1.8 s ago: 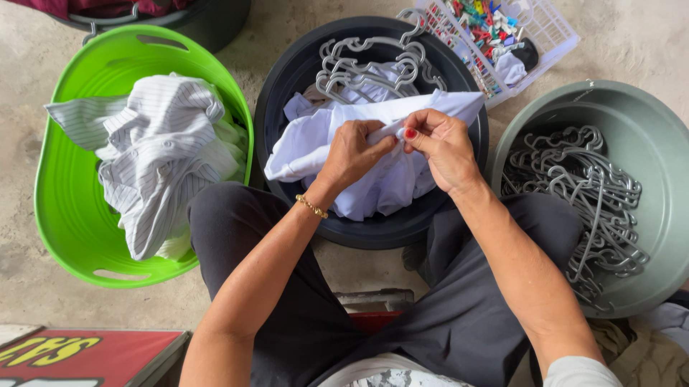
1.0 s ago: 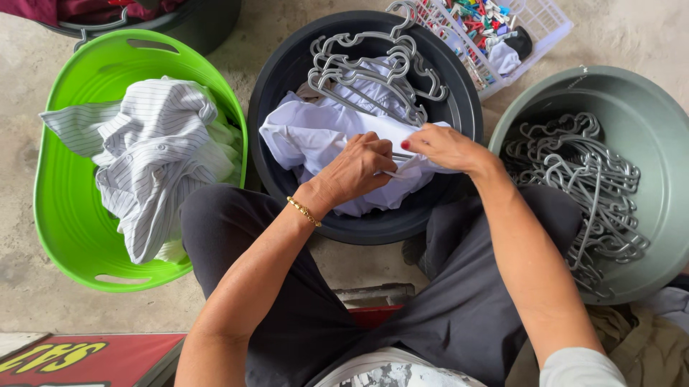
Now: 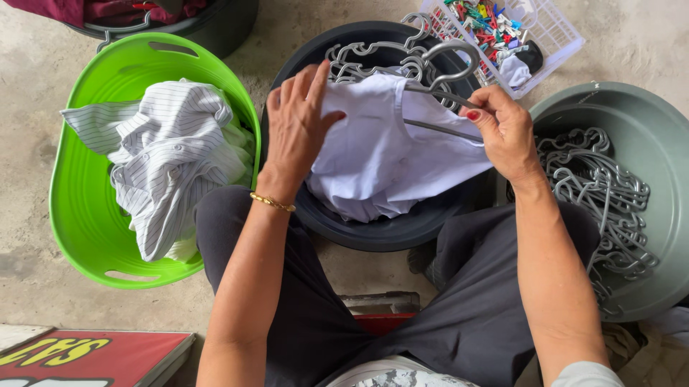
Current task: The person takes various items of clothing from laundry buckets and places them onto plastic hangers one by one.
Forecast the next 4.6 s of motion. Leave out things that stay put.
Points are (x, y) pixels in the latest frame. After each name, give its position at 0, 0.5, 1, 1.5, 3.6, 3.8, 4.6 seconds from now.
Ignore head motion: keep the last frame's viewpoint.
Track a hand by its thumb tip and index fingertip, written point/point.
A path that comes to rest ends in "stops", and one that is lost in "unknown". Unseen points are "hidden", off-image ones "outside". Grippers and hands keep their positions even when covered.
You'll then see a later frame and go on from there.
pale lavender shirt: (382, 151) (389, 146) (405, 137) (360, 132) (131, 181) stops
dark gray plastic hanger: (436, 99) (451, 91) (443, 57) (371, 58) (126, 171) stops
bunch of gray hangers: (382, 59) (382, 59) (382, 59) (382, 59) (382, 59) (382, 59) (452, 21)
light blue striped garment: (377, 94) (377, 94) (377, 94) (377, 94) (377, 94) (377, 94) (422, 68)
left hand: (344, 113)/(326, 64) (333, 91)/(326, 79) (350, 91)/(332, 85) (309, 100)/(297, 101) (260, 104)/(255, 78) (379, 125)/(382, 118) (370, 143)/(371, 138)
right hand: (467, 109)/(469, 107) (494, 92)/(497, 91) (505, 87)/(551, 50) (341, 208)/(361, 167) (260, 121)/(248, 118) (394, 104)/(397, 98) (417, 119)/(429, 109)

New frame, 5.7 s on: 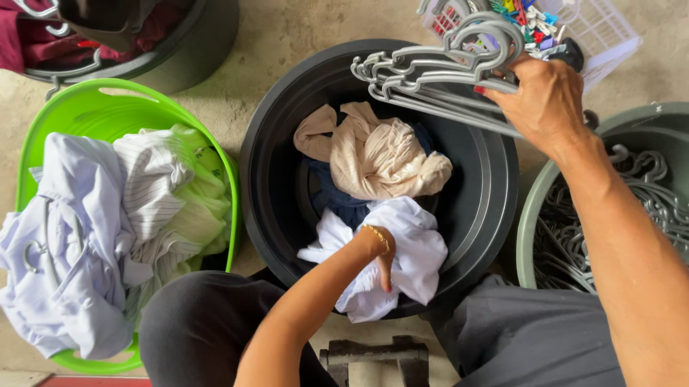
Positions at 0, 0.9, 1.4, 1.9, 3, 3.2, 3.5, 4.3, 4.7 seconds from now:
bunch of gray hangers: (463, 84) (465, 90) (462, 93) (414, 107) (400, 128) stops
light gray plastic hanger: hidden hidden hidden hidden (456, 88) (517, 98) (555, 171) (457, 216) (464, 249)
light blue striped garment: (382, 256) (393, 297) stops
cream garment: (377, 154) (402, 234) (395, 244) (395, 244) (395, 244) (397, 249) outside hidden hidden
dark blue garment: (336, 196) (336, 196) (345, 140) (336, 198) (317, 202) (315, 213) stops
left hand: (395, 205)/(398, 182) (407, 218)/(406, 191) (344, 185)/(362, 136) (381, 225)/(381, 220) (367, 196)/(337, 187) (414, 225)/(394, 204) (427, 219)/(416, 209) (403, 273)/(396, 229) (320, 312)/(312, 257)
right hand: (484, 85)/(497, 67) (477, 94)/(492, 82) (467, 96)/(472, 73) (418, 113)/(426, 98) (465, 77)/(475, 76) (585, 117)/(564, 123) (556, 179)/(546, 181) (461, 276)/(465, 269) (441, 260)/(422, 213)

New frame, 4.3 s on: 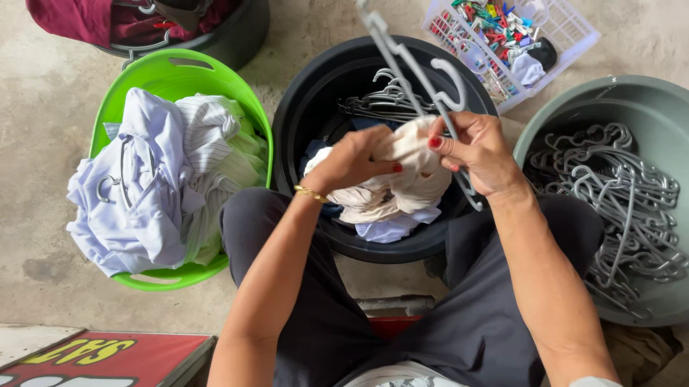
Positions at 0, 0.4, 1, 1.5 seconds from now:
light gray plastic hanger: (425, 97) (438, 154) (497, 79) (499, 75)
cream garment: (393, 172) (406, 131) (406, 138) (413, 144)
left hand: (397, 167)/(391, 135) (353, 115)/(347, 97) (324, 120)/(325, 106) (382, 158)/(385, 144)
right hand: (432, 139)/(434, 136) (423, 164)/(408, 132) (487, 110)/(491, 93) (493, 109)/(495, 91)

